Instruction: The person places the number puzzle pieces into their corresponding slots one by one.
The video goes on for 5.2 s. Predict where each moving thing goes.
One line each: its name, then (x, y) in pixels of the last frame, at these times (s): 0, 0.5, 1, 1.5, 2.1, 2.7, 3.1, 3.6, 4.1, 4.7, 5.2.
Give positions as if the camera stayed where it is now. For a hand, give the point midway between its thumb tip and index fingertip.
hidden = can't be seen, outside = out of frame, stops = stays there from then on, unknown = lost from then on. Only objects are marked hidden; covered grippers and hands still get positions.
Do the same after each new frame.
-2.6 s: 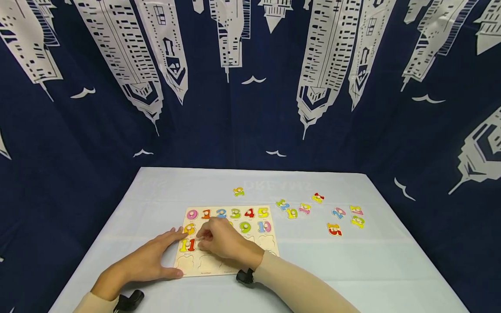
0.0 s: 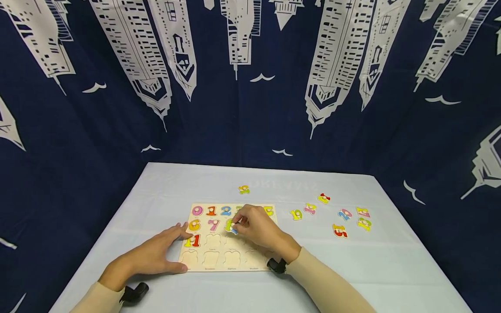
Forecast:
green and blue number 12 piece: (233, 228) (211, 243) stops
yellow and green number 13 piece: (364, 223) (364, 223) (364, 223) (364, 223) (364, 223) (364, 223) (364, 223) (364, 223) (362, 225) (351, 221) (290, 223)
right hand: (239, 226) (220, 240) (218, 240) (223, 238) (267, 223) (321, 218) (365, 217) (380, 220) (367, 223) (357, 220) (296, 222)

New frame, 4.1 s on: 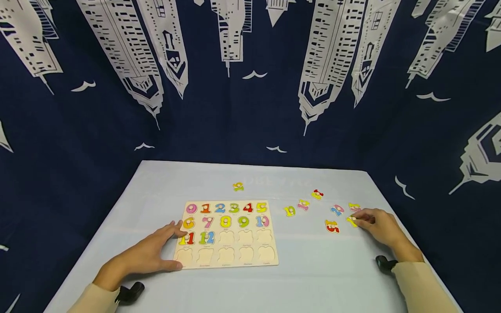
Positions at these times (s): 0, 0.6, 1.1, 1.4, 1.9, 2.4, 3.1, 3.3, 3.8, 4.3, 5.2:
yellow and green number 13 piece: (354, 222) (343, 218) (282, 221) (242, 233) (225, 238) stops
pink and yellow number 14 piece: (304, 204) (304, 204) (304, 204) (304, 204) (304, 204) (304, 204) (304, 205) (304, 205) (304, 205) (301, 207) (247, 238)
right hand: (359, 219) (349, 216) (289, 219) (249, 231) (231, 237) (231, 238) (276, 208) (293, 201) (306, 205) (307, 205) (254, 238)

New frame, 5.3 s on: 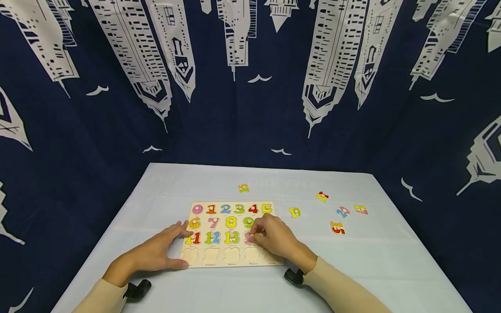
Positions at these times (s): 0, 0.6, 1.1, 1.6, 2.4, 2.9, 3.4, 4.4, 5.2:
yellow and red number 15 piece: (337, 228) (337, 228) (337, 228) (337, 228) (337, 227) (333, 227) (296, 231) (268, 237) (269, 236)
right hand: (257, 239) (256, 238) (257, 238) (273, 232) (340, 225) (339, 228) (304, 232) (275, 237) (301, 211)

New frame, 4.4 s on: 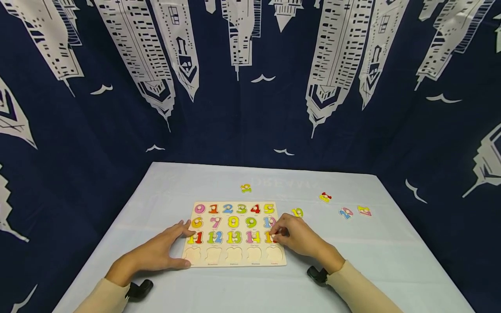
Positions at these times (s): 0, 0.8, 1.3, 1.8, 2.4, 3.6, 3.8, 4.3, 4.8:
yellow and green number 19 piece: (297, 212) (297, 212) (298, 214) (299, 217) (259, 230) (193, 257) stops
right hand: (278, 237) (304, 212) (303, 214) (303, 217) (264, 228) (196, 257) stops

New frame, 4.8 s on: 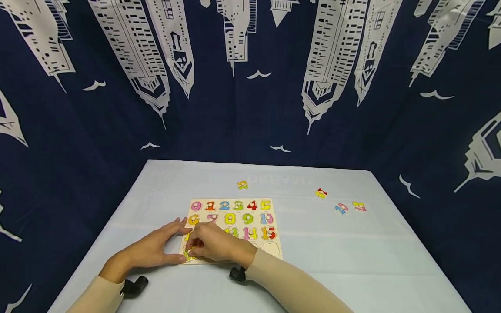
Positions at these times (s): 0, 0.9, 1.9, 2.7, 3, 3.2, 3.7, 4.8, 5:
yellow and green number 19 piece: (189, 254) (198, 240) (280, 206) (288, 210) stops
green and orange number 16 piece: (243, 184) (243, 184) (243, 184) (243, 184) (243, 184) (243, 184) (241, 186) (206, 237) (196, 251)
right hand: (195, 252) (203, 237) (285, 206) (295, 209) (290, 202) (273, 194) (248, 185) (212, 235) (204, 249)

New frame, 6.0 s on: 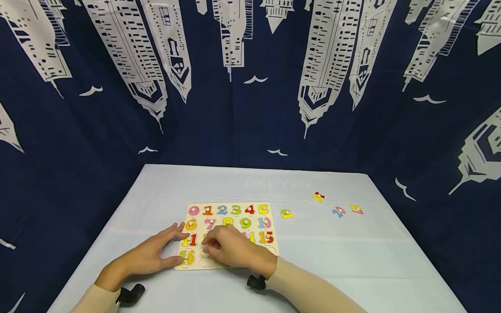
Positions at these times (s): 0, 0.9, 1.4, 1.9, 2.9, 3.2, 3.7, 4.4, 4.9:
yellow and pink number 17 piece: (357, 210) (355, 208) (355, 208) (334, 199) (206, 257) stops
right hand: (211, 247) (355, 205) (362, 210) (339, 201) (214, 254) (212, 255) (234, 237) (306, 201) (319, 200)

